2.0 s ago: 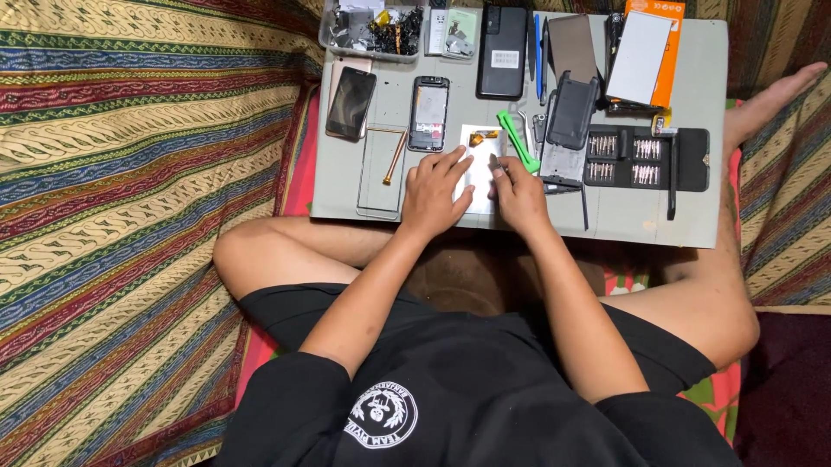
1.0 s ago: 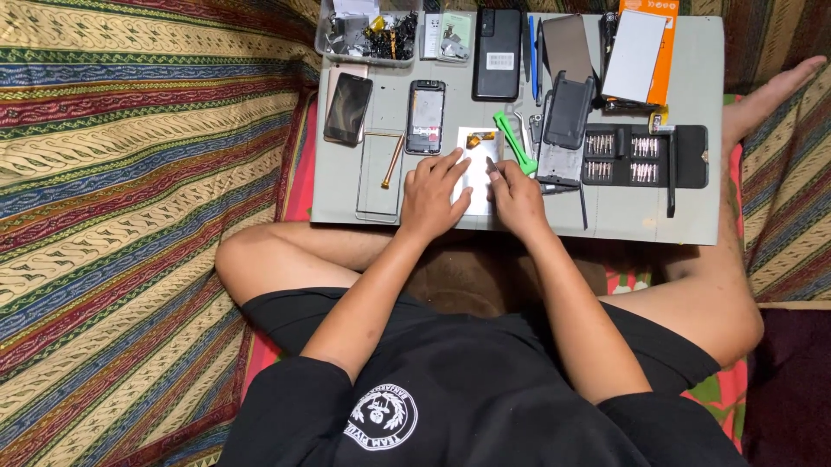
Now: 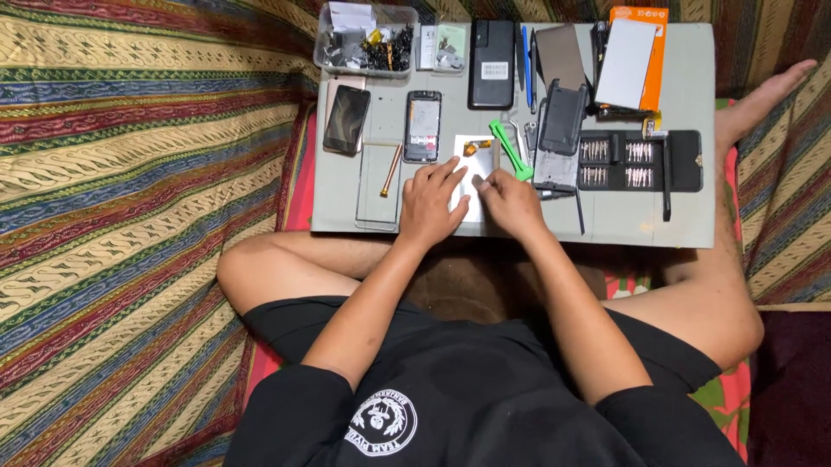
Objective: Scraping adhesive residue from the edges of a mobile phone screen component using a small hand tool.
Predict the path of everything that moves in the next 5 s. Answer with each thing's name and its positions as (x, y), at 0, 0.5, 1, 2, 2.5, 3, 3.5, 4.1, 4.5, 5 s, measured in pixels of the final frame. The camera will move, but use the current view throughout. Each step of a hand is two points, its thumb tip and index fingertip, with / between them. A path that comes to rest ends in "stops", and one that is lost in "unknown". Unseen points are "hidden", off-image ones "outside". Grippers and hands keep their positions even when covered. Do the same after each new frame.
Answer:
right hand: (485, 187)/(485, 192) (479, 196)/(484, 198) (480, 187)/(482, 191) (480, 178)/(483, 176) (466, 182)/(478, 181) (460, 183)/(481, 189) (461, 182)/(481, 190) (462, 180)/(481, 191) (464, 180)/(482, 183) (533, 138)/(539, 128)

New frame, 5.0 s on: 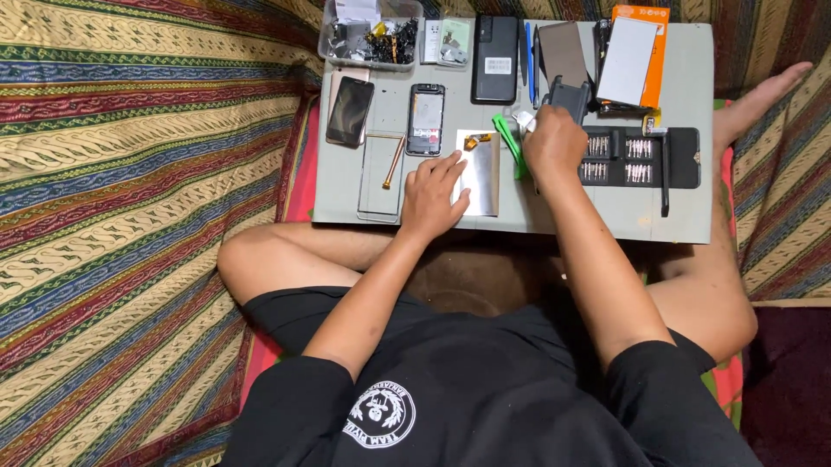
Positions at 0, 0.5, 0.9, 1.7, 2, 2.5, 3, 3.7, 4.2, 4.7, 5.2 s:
thin metal hand tool: (526, 129) (534, 124) (542, 119) (515, 158) (516, 165) (510, 172) (505, 174) (502, 190) (496, 170) (508, 177) (487, 159)
clear plastic tool sleeve: (525, 121) (525, 117) (545, 116) (540, 134) (545, 137) (543, 136) (570, 134) (559, 160) (551, 155) (592, 140) (578, 155)
left hand: (468, 189)/(464, 164) (468, 189)/(464, 163) (466, 191)/(462, 163) (497, 175)/(515, 183) (496, 184)/(517, 199) (489, 188)/(508, 204) (482, 180)/(508, 204) (486, 174)/(512, 173) (491, 174)/(502, 173) (502, 188)/(500, 187) (483, 164)/(486, 154)
right hand: (534, 133)/(541, 123) (528, 131)/(536, 122) (539, 113)/(541, 109) (526, 129)/(523, 120) (526, 129)/(523, 137) (543, 131)/(533, 132) (536, 136)/(533, 130) (519, 154)/(518, 154) (559, 138)/(549, 124) (597, 157)/(604, 125) (506, 177)/(500, 175)

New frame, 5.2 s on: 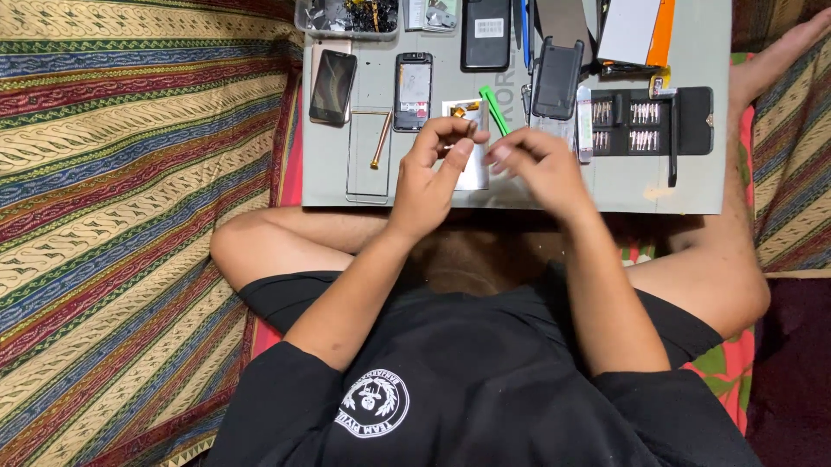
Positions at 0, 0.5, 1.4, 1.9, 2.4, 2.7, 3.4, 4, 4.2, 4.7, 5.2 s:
thin metal hand tool: (470, 135) (486, 154) (478, 166) (488, 159) (486, 177) stops
left hand: (467, 140)/(471, 128) (458, 165)/(459, 133) (461, 169)/(464, 141) (462, 168)/(467, 145) (459, 163)/(451, 130) (459, 163)/(450, 135) stops
right hand: (500, 150)/(494, 149) (483, 163)/(486, 147) (467, 162)/(466, 155) (476, 160)/(483, 153) (468, 161)/(468, 162) (465, 165)/(468, 165) (463, 163)/(468, 167) (461, 166)/(467, 167) (463, 166)/(468, 168) (468, 170)/(469, 171) (469, 171)/(470, 172)

